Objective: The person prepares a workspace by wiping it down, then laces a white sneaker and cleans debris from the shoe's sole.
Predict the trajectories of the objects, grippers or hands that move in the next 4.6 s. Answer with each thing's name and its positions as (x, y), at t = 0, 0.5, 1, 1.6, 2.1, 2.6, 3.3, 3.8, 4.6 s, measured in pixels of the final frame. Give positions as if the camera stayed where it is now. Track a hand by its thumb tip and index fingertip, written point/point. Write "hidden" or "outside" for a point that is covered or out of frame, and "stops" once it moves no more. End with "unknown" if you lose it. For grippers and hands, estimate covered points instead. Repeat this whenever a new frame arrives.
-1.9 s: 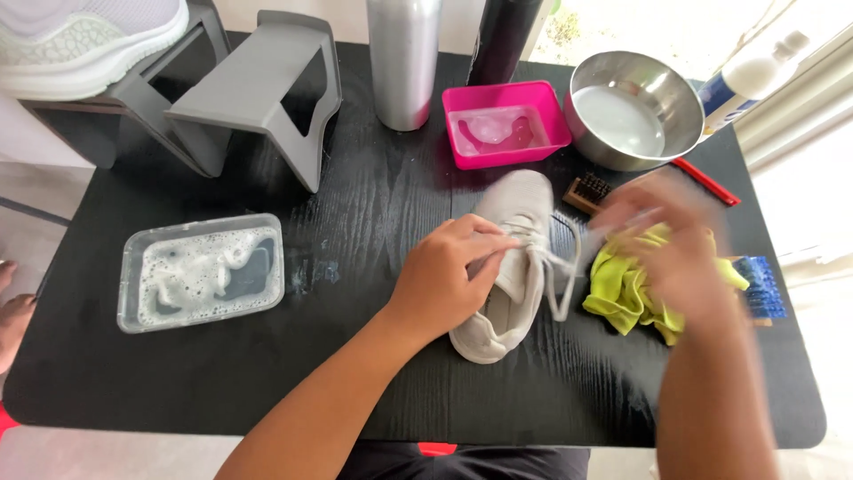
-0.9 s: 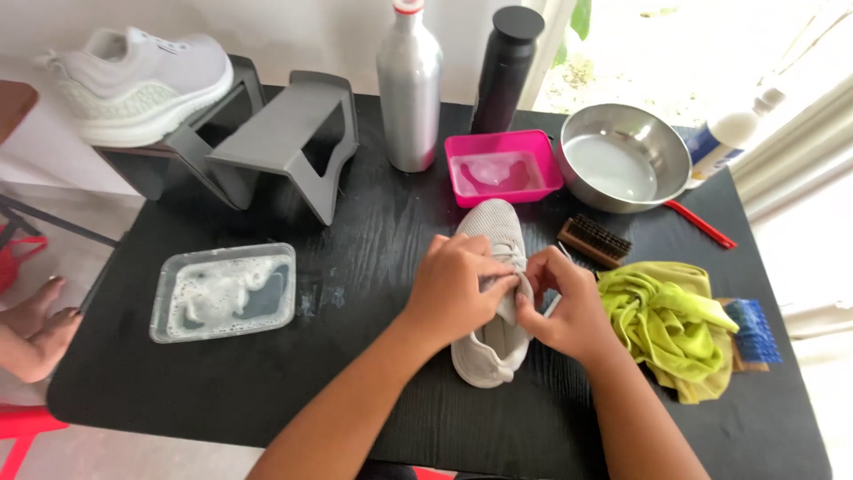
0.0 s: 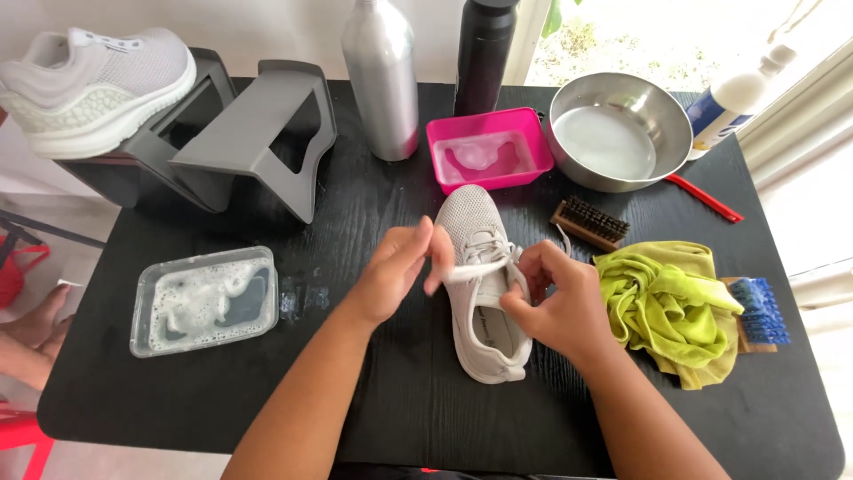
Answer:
white mesh sneaker: (482, 284) (480, 286) (485, 289) (486, 288) (491, 278) (484, 285) (480, 303) stops
white shoelace: (477, 264) (449, 273) (497, 263) (494, 275) (494, 256) (475, 263) (489, 295) (486, 295) (518, 299)
left hand: (425, 218)/(448, 277) (418, 230)/(411, 197) (522, 320)/(489, 281) (515, 313)/(504, 305) (483, 295)/(492, 276) (312, 195)/(332, 203) (470, 295)/(485, 298) (473, 282)/(481, 289) (471, 271)/(466, 268)
right hand: (517, 289)/(521, 276) (507, 291)/(512, 253) (508, 274)/(505, 266) (510, 278)/(512, 288) (514, 280)/(501, 257) (512, 286)/(501, 271) (492, 302)/(492, 304) (489, 324)/(514, 329) (641, 308)/(610, 335)

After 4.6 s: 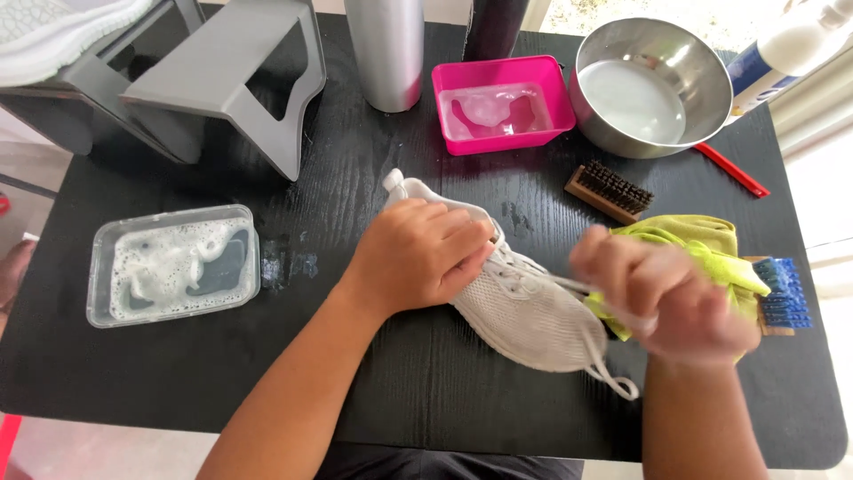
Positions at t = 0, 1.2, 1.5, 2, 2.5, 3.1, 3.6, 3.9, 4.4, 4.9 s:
white mesh sneaker: (496, 284) (475, 243) (501, 256) (494, 220) (514, 228) (512, 240) (512, 236) (513, 237) (514, 241) (517, 246)
white shoelace: (546, 277) (546, 220) (522, 242) (531, 226) (540, 223) (533, 225) (531, 223) (532, 224) (527, 228) (530, 236)
left hand: (484, 241)/(478, 238) (454, 201)/(445, 213) (491, 228)/(482, 240) (499, 236)/(485, 256) (506, 233)/(497, 242) (503, 239)/(506, 233) (505, 234)/(504, 234) (512, 242)/(507, 244) (511, 247)/(508, 251) (507, 252)/(511, 250)
right hand: (713, 297)/(653, 323) (655, 221)/(664, 210) (549, 243)/(516, 259) (503, 271)/(523, 253) (536, 245)/(529, 257) (528, 245)/(518, 256) (515, 250)/(521, 255) (524, 240)/(529, 248) (508, 260)/(519, 261) (515, 268)/(522, 290)

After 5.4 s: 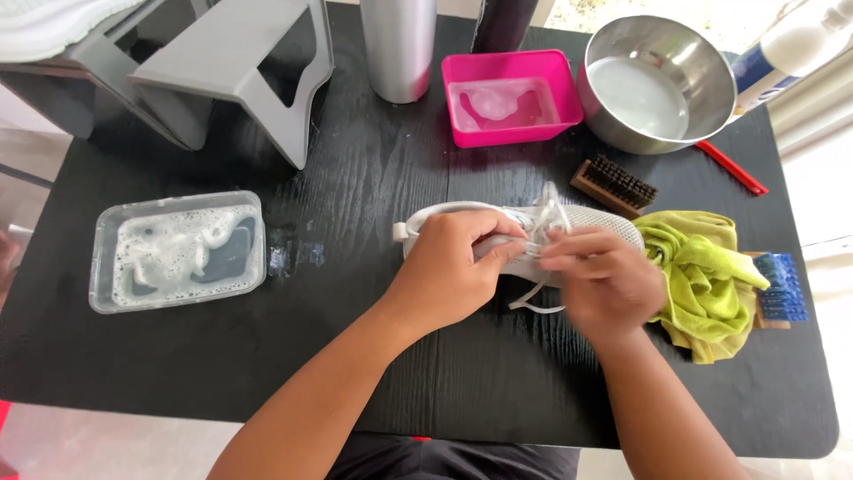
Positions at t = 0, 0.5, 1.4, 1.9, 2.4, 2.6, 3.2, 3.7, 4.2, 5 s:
white mesh sneaker: (525, 240) (535, 275) (526, 262) (531, 263) (517, 279) (491, 269) (491, 280) (476, 277) stops
white shoelace: (544, 229) (561, 268) (563, 298) (538, 304) (517, 306) (493, 282) (496, 297) (469, 264) (466, 276) (454, 250)
left hand: (521, 244)/(524, 237) (522, 278)/(518, 280) (488, 282)/(484, 273) (532, 267)/(493, 280) (506, 258)/(509, 257) (484, 234)/(498, 245) (502, 255)/(510, 244) (453, 186)/(407, 150) (524, 142)/(509, 121) (380, 97)/(364, 90)
right hand: (548, 244)/(561, 272) (669, 217)/(642, 211) (699, 328)/(666, 383) (537, 254)/(538, 238) (526, 270)/(534, 242) (509, 279)/(533, 241) (498, 276)/(513, 236) (501, 282)/(515, 250) (504, 288)/(521, 249) (504, 291)/(516, 248)

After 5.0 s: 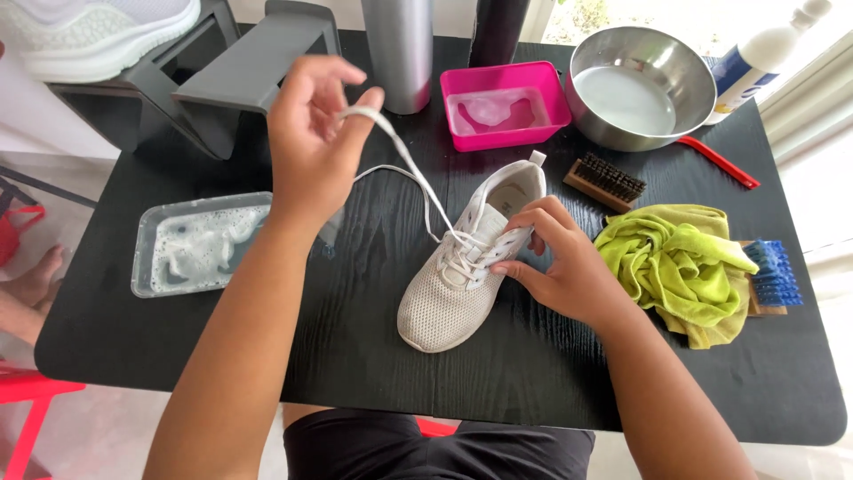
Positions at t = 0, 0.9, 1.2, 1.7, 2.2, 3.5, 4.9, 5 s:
white mesh sneaker: (471, 261) (502, 244) (497, 244) (507, 246) (506, 232) (487, 236) (497, 226) (495, 223)
white shoelace: (440, 220) (430, 199) (423, 188) (425, 183) (414, 191) (451, 194) (472, 221) (464, 210)
left hand: (377, 94)/(363, 88) (489, 234)/(485, 243) (483, 231)/(475, 236) (498, 229)/(491, 236) (504, 247)/(490, 237) (434, 210)/(437, 187) (505, 266)/(483, 278) (492, 239)/(487, 251)
right hand: (495, 272)/(506, 233) (504, 249)/(522, 215) (502, 247)/(521, 216) (506, 246)/(521, 218) (505, 248)/(518, 217) (497, 251)/(514, 212) (511, 250)/(512, 220) (508, 249)/(508, 217)

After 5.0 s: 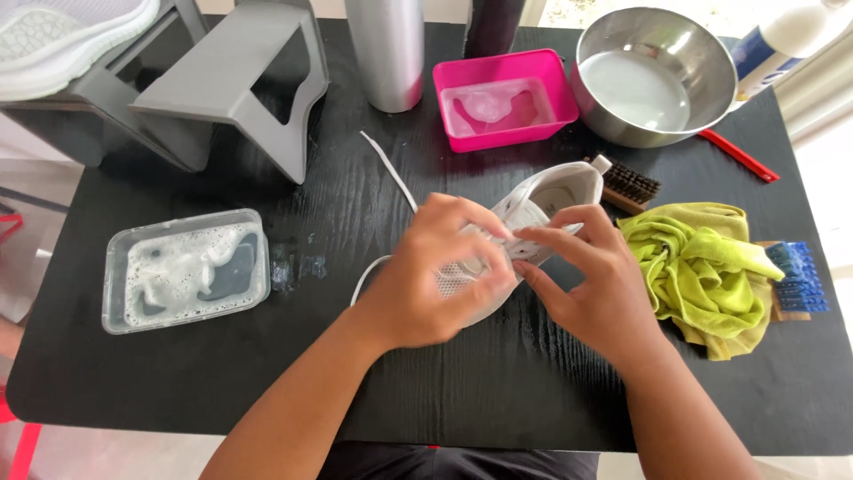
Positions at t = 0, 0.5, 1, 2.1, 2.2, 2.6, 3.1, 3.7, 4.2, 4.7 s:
white mesh sneaker: (507, 247) (499, 252) (506, 243) (510, 248) (510, 248) (515, 249) (514, 247) (510, 258) (511, 280) (511, 277)
white shoelace: (473, 240) (476, 249) (478, 245) (491, 237) (489, 237) (475, 245) (495, 244) (496, 254) (508, 282) (511, 280)
left hand: (506, 273)/(500, 283) (478, 220)/(469, 231) (477, 216)/(467, 228) (418, 169)/(414, 161) (431, 183)/(432, 171) (493, 222)/(489, 226) (492, 202)/(482, 220) (490, 209)/(477, 230) (502, 263)/(516, 263) (515, 257)/(498, 265)
right hand: (519, 268)/(519, 234) (516, 268)/(511, 247) (510, 274)/(513, 251) (654, 252)/(614, 254) (632, 268)/(602, 265) (557, 253)/(553, 221) (530, 252)/(538, 245) (534, 264)/(542, 260) (524, 282)/(530, 270) (529, 289)/(541, 278)

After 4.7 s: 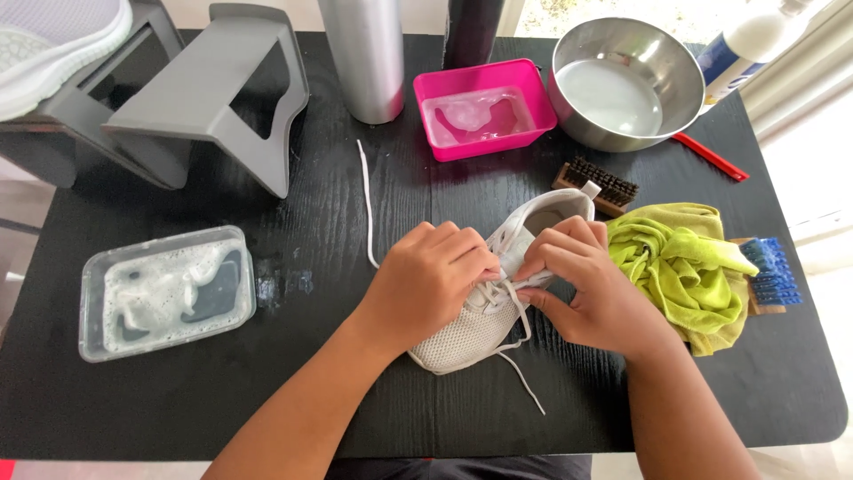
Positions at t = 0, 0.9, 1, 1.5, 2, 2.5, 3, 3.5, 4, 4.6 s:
white mesh sneaker: (496, 285) (500, 282) (503, 280) (498, 275) (504, 270) (497, 272) (494, 272) (491, 270) (497, 255) (502, 258)
white shoelace: (496, 288) (493, 293) (496, 291) (493, 292) (549, 302) (487, 282) (476, 282) (472, 265) (491, 259) (494, 264)
left hand: (498, 265)/(482, 274) (497, 254)/(478, 263) (494, 263)/(491, 260) (492, 310)/(488, 270) (494, 310)/(487, 268) (481, 272)/(485, 265) (481, 251)/(468, 264) (465, 230)/(461, 229) (500, 292)/(487, 262) (481, 267)/(470, 268)
right hand: (514, 296)/(525, 284) (516, 302)/(536, 300) (500, 322)/(514, 290) (522, 302)/(526, 298) (799, 328)/(761, 344) (501, 293)/(501, 265) (496, 292)/(502, 280) (509, 290)/(500, 273) (512, 273)/(513, 256) (513, 267)/(512, 255)

